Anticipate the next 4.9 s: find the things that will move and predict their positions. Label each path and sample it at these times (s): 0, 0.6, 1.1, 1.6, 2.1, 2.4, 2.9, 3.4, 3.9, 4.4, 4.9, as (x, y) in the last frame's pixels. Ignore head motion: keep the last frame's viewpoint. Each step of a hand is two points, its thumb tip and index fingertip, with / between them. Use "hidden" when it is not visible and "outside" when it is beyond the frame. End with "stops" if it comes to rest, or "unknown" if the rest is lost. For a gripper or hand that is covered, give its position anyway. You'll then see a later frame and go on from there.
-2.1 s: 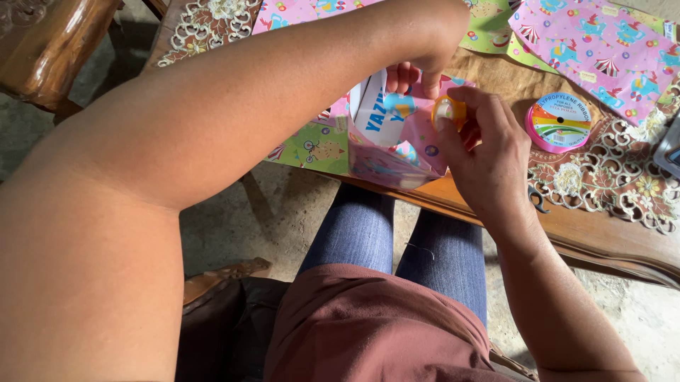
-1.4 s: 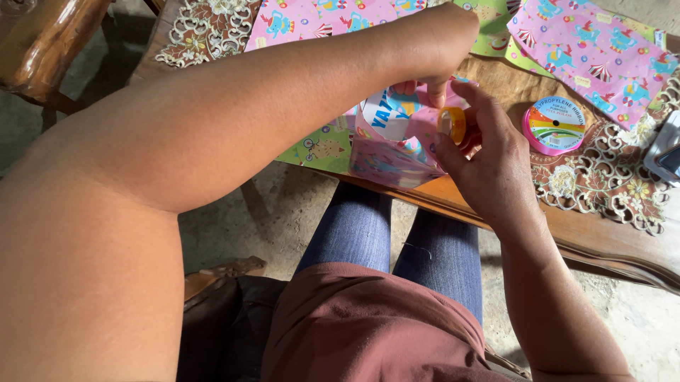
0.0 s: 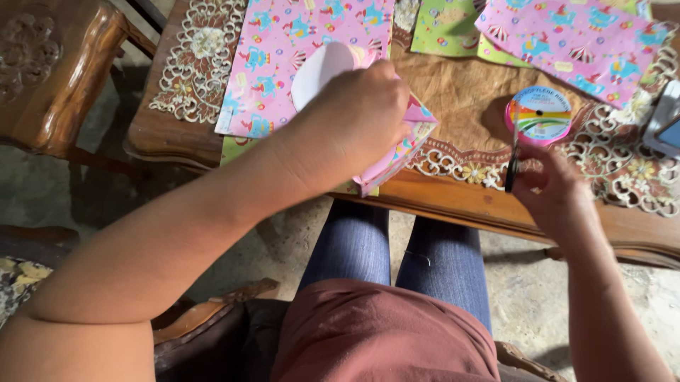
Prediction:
box in pink wrapping paper: (385, 133) (380, 127) (380, 127) (380, 127) (359, 126) (359, 121) (333, 122) (333, 122) (333, 122) (365, 119) (354, 108)
small yellow tape roll: hidden (386, 121) (391, 117) (328, 136) (270, 182) (268, 168) (328, 200) (380, 173) (443, 182) hidden hidden
black-handled scissors: (513, 157) (452, 143) (447, 143) (480, 170) (474, 171) (469, 173) (456, 176) stops
left hand: (395, 129)/(382, 118) (387, 121)/(382, 119) (397, 115)/(388, 112) (319, 127)/(318, 106) (257, 185)/(266, 162) (255, 169)/(264, 147) (305, 194)/(298, 176) (369, 172)/(360, 151) (324, 180)/(287, 160) (318, 133)/(329, 147) (323, 112)/(339, 115)
right hand: (512, 182)/(517, 152) (487, 179)/(464, 140) (489, 169)/(442, 132) (492, 186)/(498, 183) (404, 180)/(394, 128) (391, 184)/(384, 124) (379, 214)/(395, 160) (400, 195)/(415, 138) (443, 195)/(447, 156) (388, 197)/(387, 170) (353, 181)/(348, 149)

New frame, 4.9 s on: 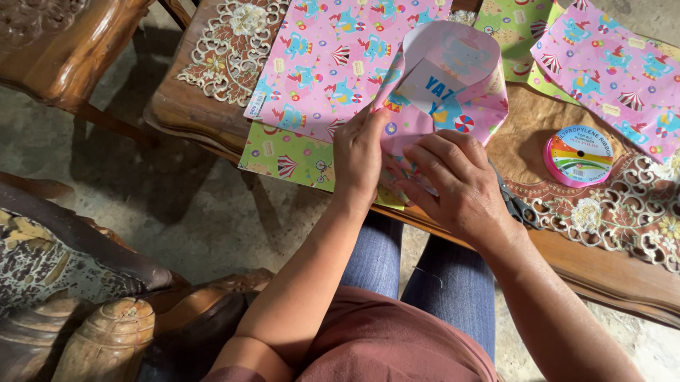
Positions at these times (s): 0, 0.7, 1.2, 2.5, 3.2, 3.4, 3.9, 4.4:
box in pink wrapping paper: (438, 111) (439, 114) (445, 115) (438, 130) (458, 131) (448, 128) stops
small yellow tape roll: hidden hidden hidden (469, 208) (482, 201) (482, 203) (472, 258) (462, 259)
left hand: (383, 109)/(395, 114) (403, 125)/(397, 88) (392, 136)/(409, 93) (414, 183)/(391, 74) (430, 175)/(429, 124) (439, 216)/(437, 187) (459, 242)/(491, 231) (457, 239)/(453, 233)
right hand: (402, 183)/(409, 151) (396, 191)/(408, 150) (404, 194)/(409, 153) (473, 198)/(488, 172) (469, 214)/(483, 200) (480, 219)/(485, 209) (502, 252)/(477, 246) (495, 252)/(460, 235)

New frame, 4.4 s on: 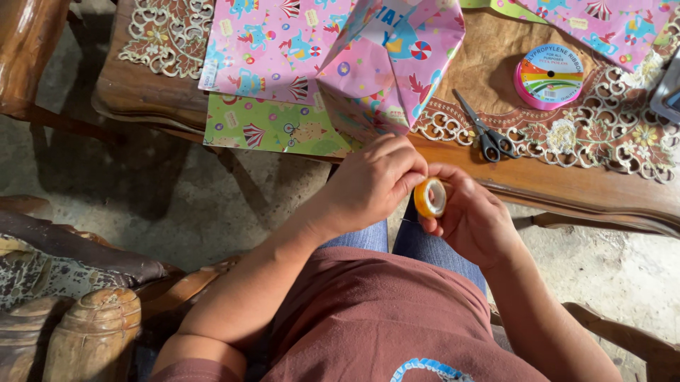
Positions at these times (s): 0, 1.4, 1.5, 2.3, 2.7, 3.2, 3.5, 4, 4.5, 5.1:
box in pink wrapping paper: (390, 64) (381, 61) (382, 60) (389, 56) (384, 62) (369, 64) (366, 66) (367, 68) (380, 64) (384, 65)
small yellow tape roll: (430, 197) hidden hidden hidden (412, 71) (397, 73) (392, 78) (390, 79) (390, 70) (414, 33)
left hand: (420, 178)/(415, 172) (352, 95)/(332, 58) (351, 93)/(337, 60) (363, 107)/(366, 82) (360, 72)/(370, 37) (361, 93)/(371, 37) (362, 101)/(372, 37) (370, 104)/(374, 40) (370, 106)/(373, 42) (363, 112)/(370, 36)
right hand: (461, 185)/(427, 176) (449, 88)/(444, 83) (449, 86)/(444, 80) (443, 62)/(436, 62) (391, 93)/(390, 90) (377, 97)/(382, 92) (370, 103)/(384, 94) (378, 98)/(395, 92) (369, 98)/(384, 65) (392, 75)/(411, 24)

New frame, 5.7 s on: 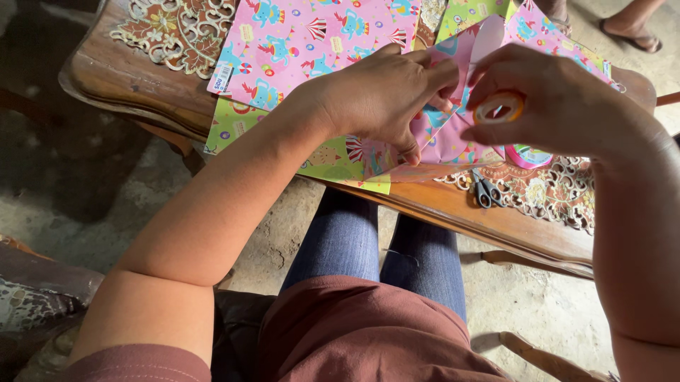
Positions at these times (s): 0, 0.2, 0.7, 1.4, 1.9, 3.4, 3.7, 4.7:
box in pink wrapping paper: (446, 117) (451, 113) (453, 115) (448, 115) (473, 103) (514, 100) (530, 114) (547, 130)
small yellow tape roll: (499, 109) (508, 119) (506, 92) (488, 96) (490, 95) (511, 87) (506, 87) hidden
left hand: (408, 161)/(443, 91) (409, 165)/(443, 96) (412, 166)/(446, 94) (416, 168)/(449, 93) (435, 179)/(418, 139) (460, 189)/(478, 119) (484, 168)/(476, 117) (468, 87)/(478, 85)
right hand: (473, 136)/(479, 103) (492, 150)/(476, 124) (475, 116)/(497, 74) (460, 116)/(489, 76) (462, 118)/(489, 79) (490, 108)/(519, 67) (495, 106)/(521, 66) (474, 201)/(481, 196)

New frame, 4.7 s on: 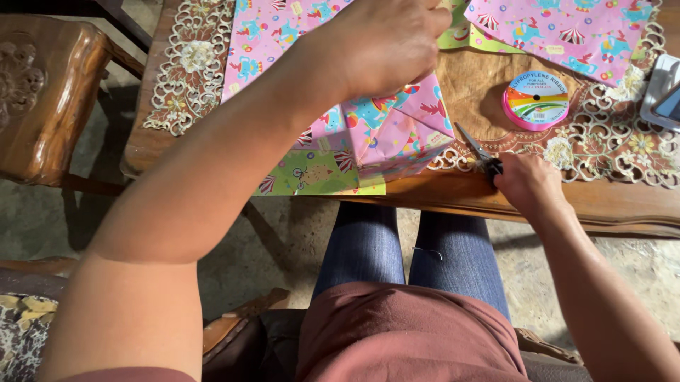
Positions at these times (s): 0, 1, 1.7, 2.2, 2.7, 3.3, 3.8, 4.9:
box in pink wrapping paper: (395, 117) (395, 117) (395, 117) (395, 117) (395, 117) (395, 117) (395, 117) (412, 118)
small yellow tape roll: hidden hidden (445, 27) (483, 88) (471, 120) (456, 163) (421, 193) (421, 91)
black-handled scissors: (483, 158) (473, 107) (484, 109) (486, 163) stops
left hand: (390, 78)/(400, 73) (393, 80)/(407, 65) (440, 58)/(448, 41) (471, 92)/(466, 91) (479, 145)/(465, 123) (469, 192)/(456, 166) (449, 206)/(415, 198) (447, 103)/(418, 74)
right hand: (497, 177)/(505, 170) (512, 134)/(492, 99) (516, 133)/(497, 102) (497, 177)/(504, 159) (497, 133)/(494, 109) (487, 166)/(491, 158) (477, 202)/(485, 192) (467, 142)/(467, 150)

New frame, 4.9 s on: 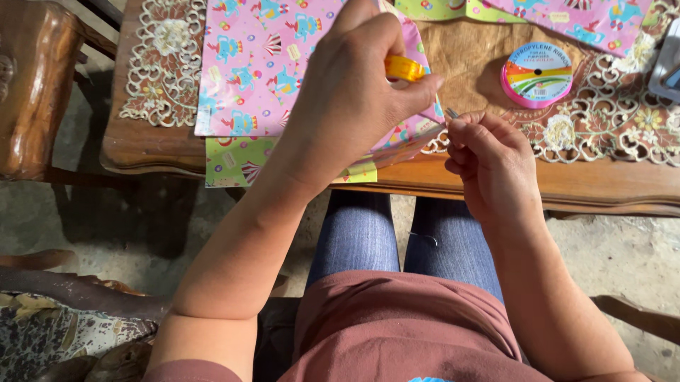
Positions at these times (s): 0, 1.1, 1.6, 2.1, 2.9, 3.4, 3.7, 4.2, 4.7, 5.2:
box in pink wrapping paper: (393, 101) (399, 100) (396, 97) (396, 91) (394, 85) (385, 84) (383, 83) (381, 80) (384, 88) (384, 88)
small yellow tape roll: (404, 69) (388, 74) (377, 68) (380, 69) (372, 73) (358, 77) (362, 82) (350, 67) stops
left hand: (435, 81)/(399, 49) (417, 85)/(377, 61) (392, 74)/(364, 51) (385, 76)/(365, 48) (375, 78)/(357, 54) (377, 85)/(352, 67) (383, 87)/(352, 77) (360, 69)/(335, 51) (361, 71)/(343, 56) (362, 68)/(344, 62)
right hand: (462, 123)/(462, 131) (450, 127)/(442, 119) (435, 137)/(437, 121) (425, 139)/(430, 103) (412, 143)/(414, 104) (399, 156)/(390, 88) (401, 158)/(391, 87) (398, 154)/(377, 80) (498, 152)/(509, 142) (468, 132)/(469, 117)

